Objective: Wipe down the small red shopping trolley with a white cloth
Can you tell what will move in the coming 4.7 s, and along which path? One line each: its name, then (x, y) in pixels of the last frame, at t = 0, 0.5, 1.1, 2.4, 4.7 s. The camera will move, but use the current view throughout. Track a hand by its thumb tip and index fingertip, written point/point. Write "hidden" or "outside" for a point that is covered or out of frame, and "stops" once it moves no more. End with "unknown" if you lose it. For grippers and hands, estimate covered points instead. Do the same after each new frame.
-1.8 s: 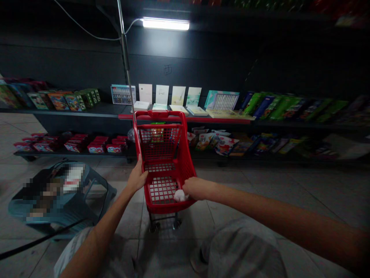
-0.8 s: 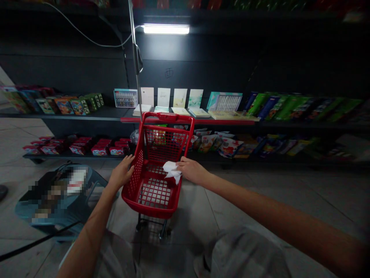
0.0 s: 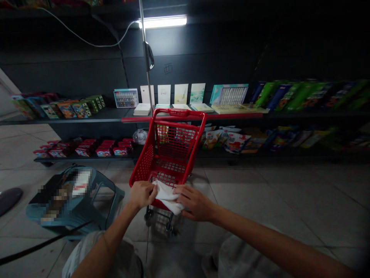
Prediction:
small red shopping trolley: (168, 161) (178, 156) (181, 156) (183, 152) (187, 146)
white cloth: (168, 197) (165, 200) (172, 173) (189, 153) (191, 155)
left hand: (156, 187)/(151, 196) (153, 181)/(147, 188) (141, 165)/(140, 171) (156, 166)/(156, 163) unknown
right hand: (181, 211)/(175, 205) (167, 210)/(165, 201) (179, 174)/(174, 169) (196, 152)/(191, 150) (198, 154)/(194, 151)

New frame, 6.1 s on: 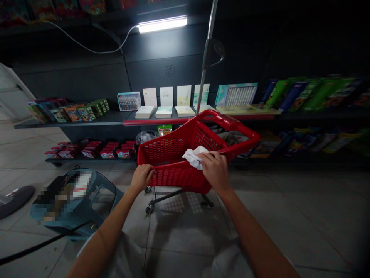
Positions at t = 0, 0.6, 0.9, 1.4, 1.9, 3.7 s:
white cloth: (195, 157) (198, 157) (175, 165) (176, 168) (168, 178) (165, 176)
left hand: (154, 171)/(153, 171) (157, 171)/(156, 169) (158, 172)/(156, 168) (155, 172)/(155, 167) (155, 172)/(155, 166) (151, 173)/(149, 164)
right hand: (202, 160)/(197, 156) (198, 166)/(195, 161) (178, 174)/(175, 170) (180, 176)/(176, 170) (172, 179)/(174, 175) (165, 178)/(167, 174)

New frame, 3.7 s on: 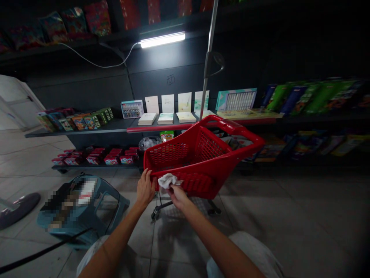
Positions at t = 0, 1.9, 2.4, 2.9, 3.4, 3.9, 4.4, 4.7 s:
white cloth: (169, 181) (203, 183) (193, 187) (170, 185) (217, 185) (231, 167) (222, 181) (235, 162)
right hand: (169, 184)/(171, 180) (207, 184)/(208, 183) (190, 186)/(194, 186) (169, 185)/(172, 184) (218, 185)/(221, 184) (232, 166)/(236, 164) (225, 178)/(227, 175) (233, 168)/(241, 164)

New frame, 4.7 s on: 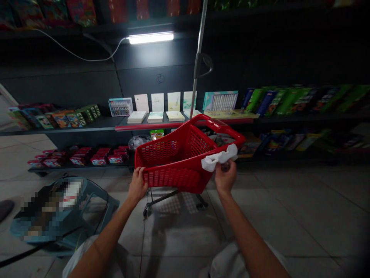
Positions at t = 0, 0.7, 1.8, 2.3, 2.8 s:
white cloth: (219, 158) (212, 149) hidden hidden (184, 173)
right hand: (217, 163)/(224, 159) (208, 158)/(209, 150) unknown

